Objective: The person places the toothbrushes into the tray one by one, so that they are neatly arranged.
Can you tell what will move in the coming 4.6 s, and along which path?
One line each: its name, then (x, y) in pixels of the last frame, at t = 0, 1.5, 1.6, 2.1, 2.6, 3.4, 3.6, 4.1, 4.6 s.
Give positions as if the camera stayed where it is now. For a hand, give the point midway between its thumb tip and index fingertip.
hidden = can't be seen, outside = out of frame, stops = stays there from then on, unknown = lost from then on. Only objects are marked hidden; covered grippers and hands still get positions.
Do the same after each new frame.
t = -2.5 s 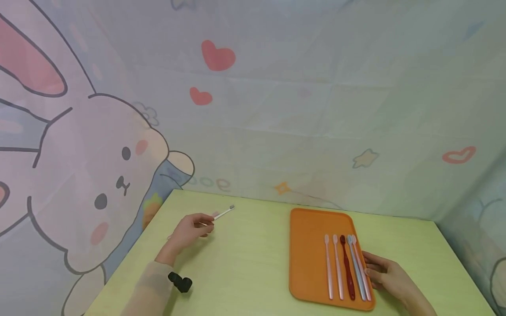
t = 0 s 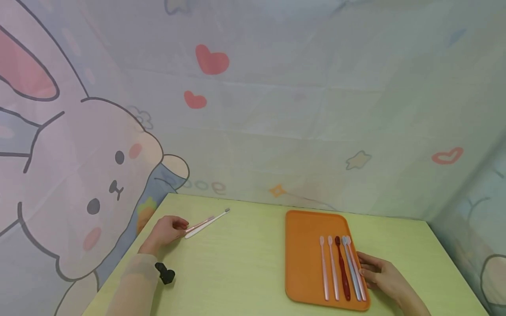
pink toothbrush: (189, 228) (185, 230) (185, 231) (184, 230) (183, 227) (201, 219) (210, 218) (232, 220) (248, 229)
left hand: (190, 225) (185, 229) (184, 229) (184, 229) (185, 225) (201, 218) (209, 217) (231, 220) (249, 222)

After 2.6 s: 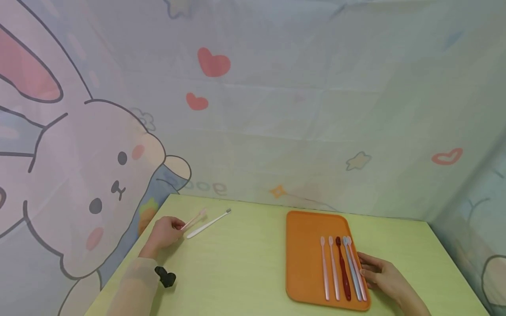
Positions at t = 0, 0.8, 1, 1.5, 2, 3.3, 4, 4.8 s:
pink toothbrush: (185, 227) (202, 219) (212, 218) (233, 220) (249, 229) (309, 257) (314, 262) (316, 267)
left hand: (187, 225) (203, 218) (211, 218) (232, 220) (249, 222) (306, 252) (309, 255) (311, 260)

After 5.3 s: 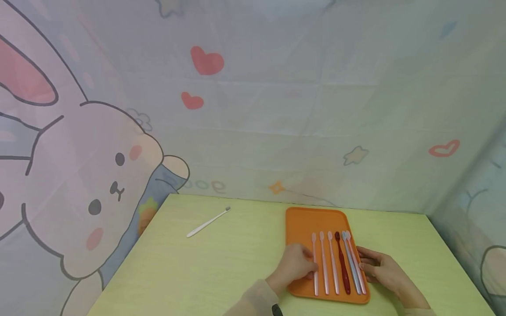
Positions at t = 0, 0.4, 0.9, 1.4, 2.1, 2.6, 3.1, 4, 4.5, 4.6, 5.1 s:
left hand: (310, 256) (304, 248) (283, 236) (258, 235) (223, 231) (213, 216) (210, 215) (209, 220) stops

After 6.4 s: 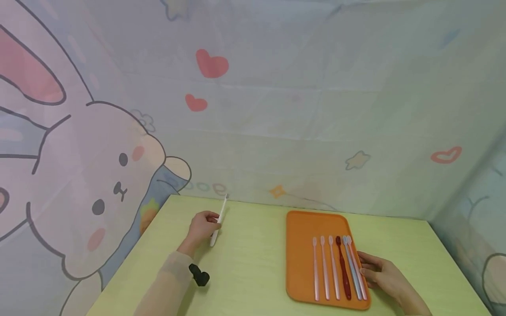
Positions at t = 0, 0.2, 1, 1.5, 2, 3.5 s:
white toothbrush: (220, 220) (226, 222) (265, 238) (290, 252) (301, 263) (300, 268)
left hand: (220, 217) (227, 219) (264, 233) (287, 246) (298, 254) (295, 268)

